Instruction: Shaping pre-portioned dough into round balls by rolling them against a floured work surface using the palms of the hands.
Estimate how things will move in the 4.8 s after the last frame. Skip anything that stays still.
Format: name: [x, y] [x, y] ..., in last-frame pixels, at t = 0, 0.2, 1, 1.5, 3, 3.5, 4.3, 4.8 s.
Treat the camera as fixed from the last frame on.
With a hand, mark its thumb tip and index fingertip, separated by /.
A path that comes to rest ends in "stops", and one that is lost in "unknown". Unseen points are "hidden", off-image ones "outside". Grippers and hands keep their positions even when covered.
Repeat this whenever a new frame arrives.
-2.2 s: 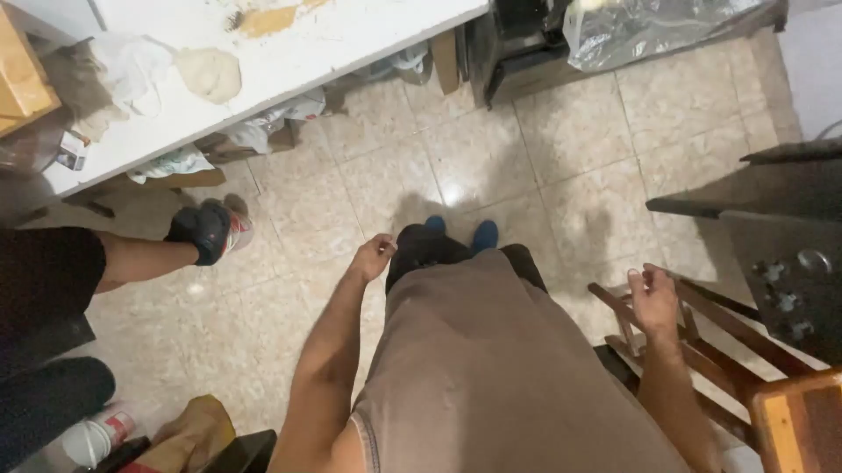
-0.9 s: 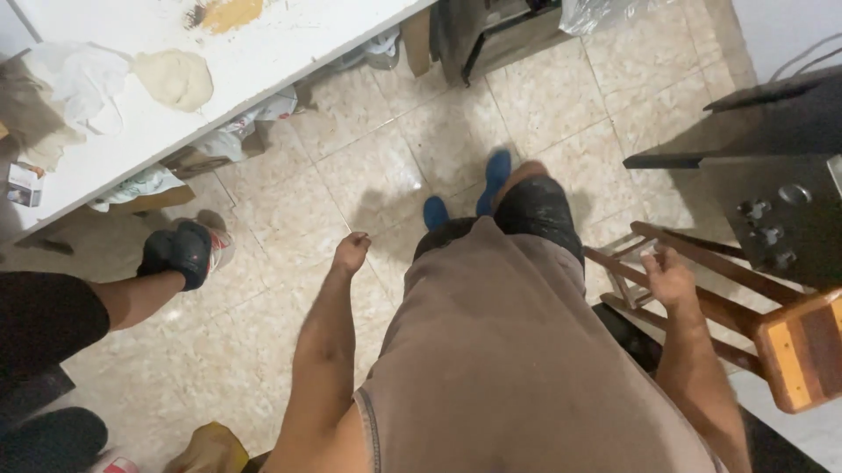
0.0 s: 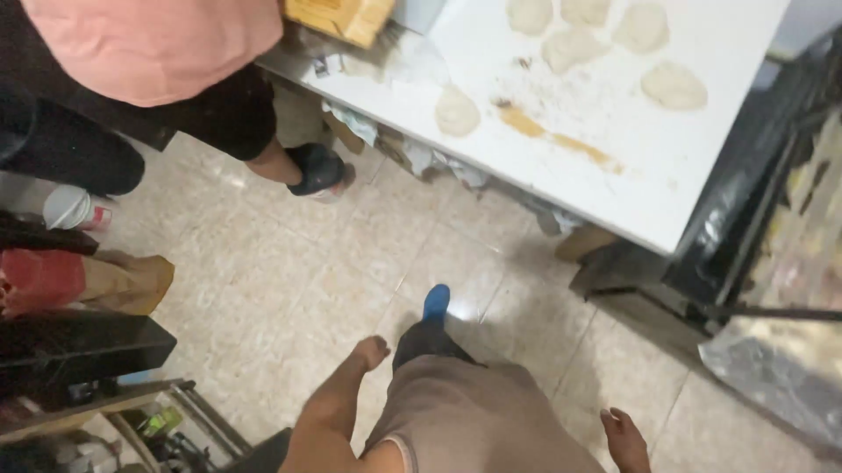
pale dough portion: [455, 112] [455, 112] [455, 112] [455, 112] [410, 77] [418, 56] [416, 65] [422, 51]
crumpled white plastic bag: [416, 60] [416, 60] [416, 60] outside [306, 46] stops
left hand: [392, 348]/[388, 344] [369, 338]/[365, 351] [358, 103]/[354, 99] [322, 72]/[307, 67] [406, 69]/[406, 77] [421, 86]/[419, 85] [409, 83]/[409, 85] [411, 65]/[408, 67]
right hand: [600, 407]/[613, 407] [582, 349]/[594, 349] [506, 211]/[514, 208] [522, 161]/[535, 161] [434, 75]/[438, 77] [418, 67]/[420, 65] [415, 79]/[417, 81] [441, 59]/[446, 62]

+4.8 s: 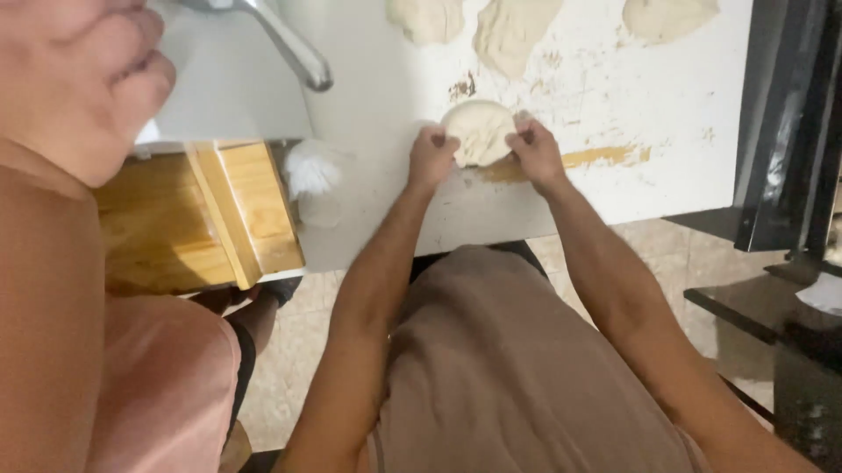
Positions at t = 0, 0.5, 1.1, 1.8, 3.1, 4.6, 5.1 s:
pale dough portion: [479, 133] [481, 120] [479, 124] [479, 119] [480, 102] [486, 116] [487, 108]
left hand: [458, 142]/[445, 134] [472, 133]/[475, 150] [468, 147]/[472, 137] [482, 134]/[471, 109] [475, 123]/[478, 138] [485, 130]/[479, 133] [455, 125]/[455, 110]
right hand: [508, 136]/[513, 134] [477, 142]/[477, 135] [482, 158]/[492, 144] [488, 134]/[492, 104] [488, 118]/[481, 136] [492, 126]/[496, 127] [527, 118]/[523, 102]

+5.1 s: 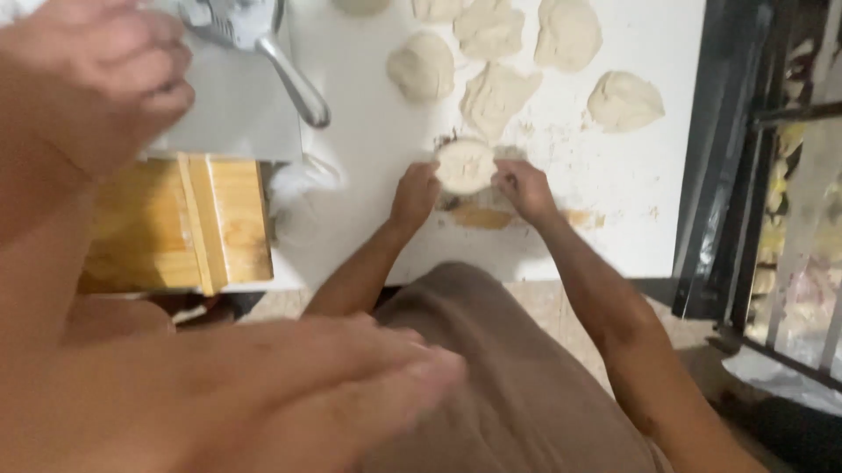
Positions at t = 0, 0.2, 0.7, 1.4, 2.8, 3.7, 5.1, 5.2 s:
pale dough portion: [464, 167] [465, 163] [465, 161] [467, 161] [464, 165] [467, 169] [472, 227] [459, 231]
left hand: [435, 177]/[437, 164] [463, 176]/[467, 171] [461, 178]/[458, 171] [460, 157]/[458, 164] [461, 198]/[464, 182] [443, 180]/[441, 162] [402, 250]/[401, 245] [397, 247]/[399, 244]
right hand: [498, 181]/[497, 167] [466, 178]/[464, 173] [473, 184]/[472, 173] [466, 159]/[465, 155] [472, 193]/[476, 188] [498, 180]/[496, 167] [482, 217]/[479, 193] [505, 193]/[500, 177]

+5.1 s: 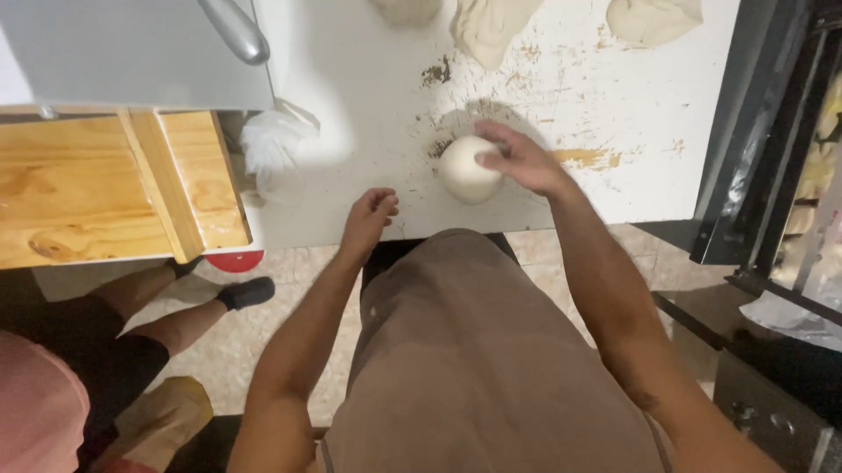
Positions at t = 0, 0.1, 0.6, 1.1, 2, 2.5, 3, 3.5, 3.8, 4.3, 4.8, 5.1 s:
pale dough portion: [470, 168] [455, 173] [453, 175] [451, 172] [445, 178] [449, 186] [440, 176] [435, 180] [438, 184] stops
left hand: [393, 198]/[393, 192] [388, 194]/[391, 191] [421, 178]/[420, 190] [425, 165]/[423, 162] [402, 165]/[421, 175] [412, 153]/[441, 180] [399, 162]/[401, 169] [409, 150]/[433, 165] [416, 151]/[436, 171] [402, 162]/[400, 177] [419, 150]/[434, 166] [411, 154]/[430, 171]
right hand: [478, 156]/[476, 128] [506, 126]/[500, 107] [526, 105]/[494, 99] [467, 187]/[472, 177] [503, 153]/[447, 145] [517, 141]/[472, 128] [522, 151]/[490, 142] [489, 139]/[432, 143] [476, 151]/[435, 150] [528, 133]/[474, 126] [476, 153]/[430, 154] [471, 158]/[438, 152]

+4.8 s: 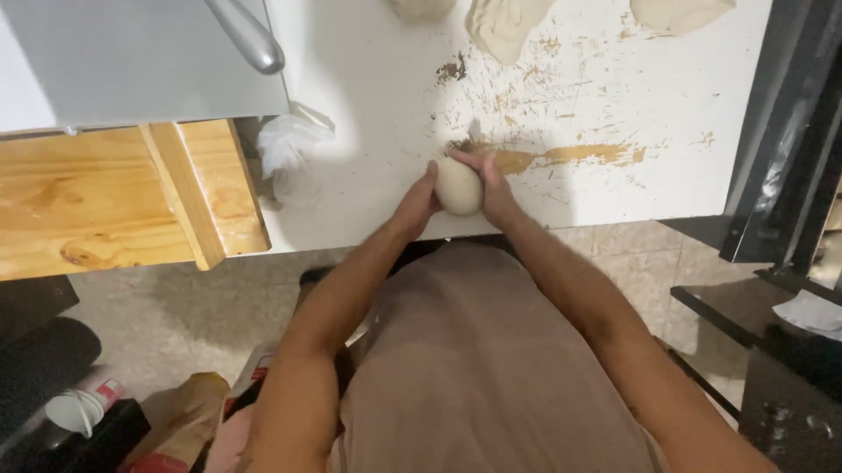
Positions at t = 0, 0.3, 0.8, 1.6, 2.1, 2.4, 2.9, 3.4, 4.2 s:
left hand: [437, 151]/[452, 165] [429, 154]/[447, 170] [409, 169]/[432, 196] [433, 148]/[455, 170] [404, 146]/[425, 171] [412, 152]/[434, 184] [425, 148]/[450, 172] [409, 155]/[427, 180] [449, 191]/[444, 190]
right hand: [496, 153]/[448, 154] [491, 159]/[456, 152] [558, 137]/[499, 126] [520, 150]/[457, 145] [540, 138]/[493, 121] [542, 135]/[490, 124] [487, 162]/[455, 152] [550, 149]/[491, 138] [527, 162]/[491, 162]

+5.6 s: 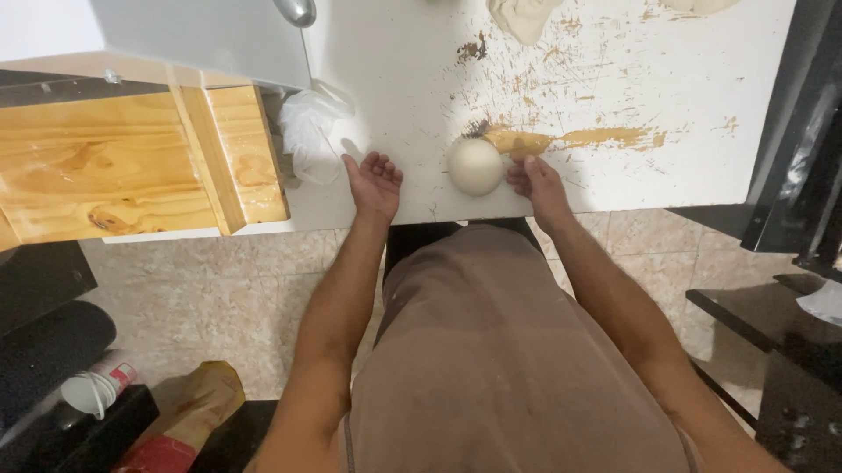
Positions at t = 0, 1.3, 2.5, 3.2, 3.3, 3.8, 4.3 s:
pale dough portion: [475, 167] [518, 168] outside hidden hidden hidden hidden
pale dough portion: [697, 5] [697, 5] [697, 5] outside outside outside [493, 163]
left hand: [344, 153]/[374, 156] [501, 157]/[489, 138] [422, 146]/[440, 154] [420, 139]/[439, 156] [423, 143]/[441, 160] [434, 181]/[444, 190] [497, 154]/[484, 141]
right hand: [532, 157]/[515, 159] [564, 129]/[510, 139] outside outside outside outside [498, 169]/[498, 138]

